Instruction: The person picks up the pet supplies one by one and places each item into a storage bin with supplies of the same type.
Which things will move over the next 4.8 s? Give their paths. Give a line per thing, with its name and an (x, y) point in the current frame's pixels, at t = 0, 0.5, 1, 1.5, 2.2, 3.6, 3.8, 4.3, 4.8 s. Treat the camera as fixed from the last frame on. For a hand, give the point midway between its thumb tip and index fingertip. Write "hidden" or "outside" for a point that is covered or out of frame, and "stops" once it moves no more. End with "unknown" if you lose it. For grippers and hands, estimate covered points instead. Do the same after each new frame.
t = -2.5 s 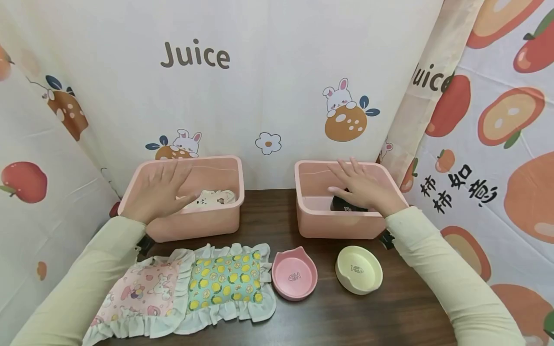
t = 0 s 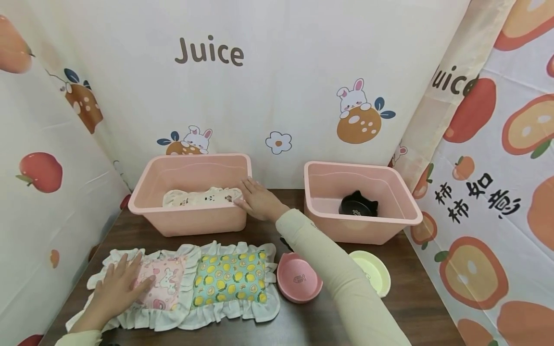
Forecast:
pink cartoon-print ruffled pillow: (149, 286) (149, 286) (149, 285) (149, 284) (145, 285) (112, 256) (110, 241) (131, 197) (164, 165)
left hand: (144, 267) (152, 279) (155, 283) (156, 285) (156, 286) (120, 254) (118, 238) (134, 196) (168, 162)

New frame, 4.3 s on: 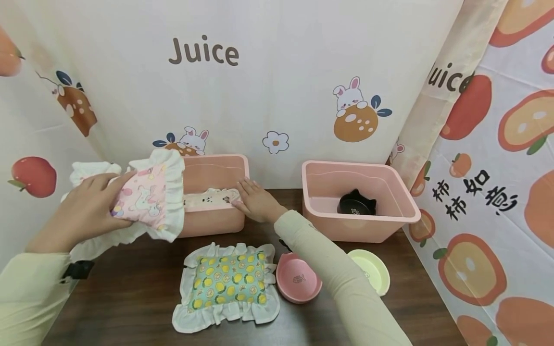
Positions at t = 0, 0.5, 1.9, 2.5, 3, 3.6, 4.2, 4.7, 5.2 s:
pink cartoon-print ruffled pillow: (126, 200) (160, 167) (195, 188) (197, 192) stops
left hand: (129, 199) (164, 164) (204, 189) (205, 193) (207, 194) (209, 193) (209, 191) stops

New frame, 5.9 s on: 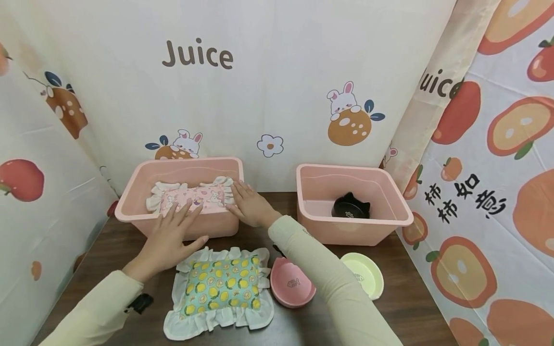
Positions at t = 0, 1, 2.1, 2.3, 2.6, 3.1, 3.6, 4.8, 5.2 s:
green lemon-print ruffled pillow: (222, 286) (222, 286) (222, 284) (222, 285) (222, 285) (216, 289) (210, 293) (180, 291) (168, 280)
left hand: (202, 224) (219, 285) (225, 284) (225, 285) (225, 286) (219, 287) (212, 291) (182, 290) (168, 280)

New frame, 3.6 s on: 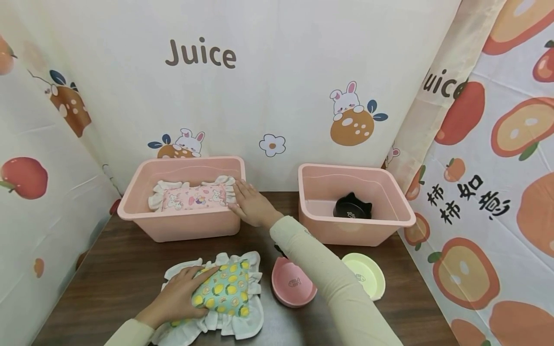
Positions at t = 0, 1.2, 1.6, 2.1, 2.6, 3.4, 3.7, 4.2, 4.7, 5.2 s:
green lemon-print ruffled pillow: (211, 292) (182, 289) (170, 278) (160, 257) (162, 227) (171, 187) (173, 179) (180, 174) (185, 177) (192, 184)
left hand: (214, 290) (184, 289) (170, 278) (158, 260) (157, 229) (165, 188) (170, 180) (178, 175) (184, 175) (193, 183)

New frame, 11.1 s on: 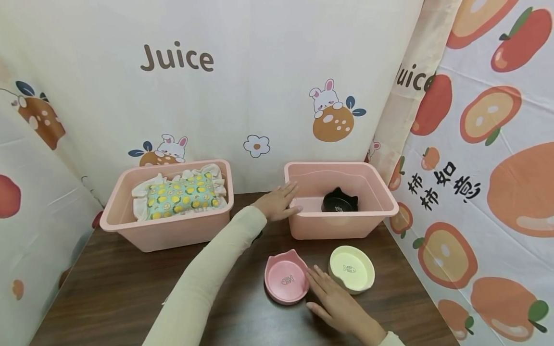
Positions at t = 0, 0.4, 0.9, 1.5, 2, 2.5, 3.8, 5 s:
pink cat-ear pet bowl: (287, 278) (287, 278) (287, 278) (288, 278) (288, 278) (288, 279) (319, 276) (337, 204)
right hand: (307, 291) (300, 293) (283, 302) (279, 303) (278, 301) (280, 306) (313, 309) (330, 228)

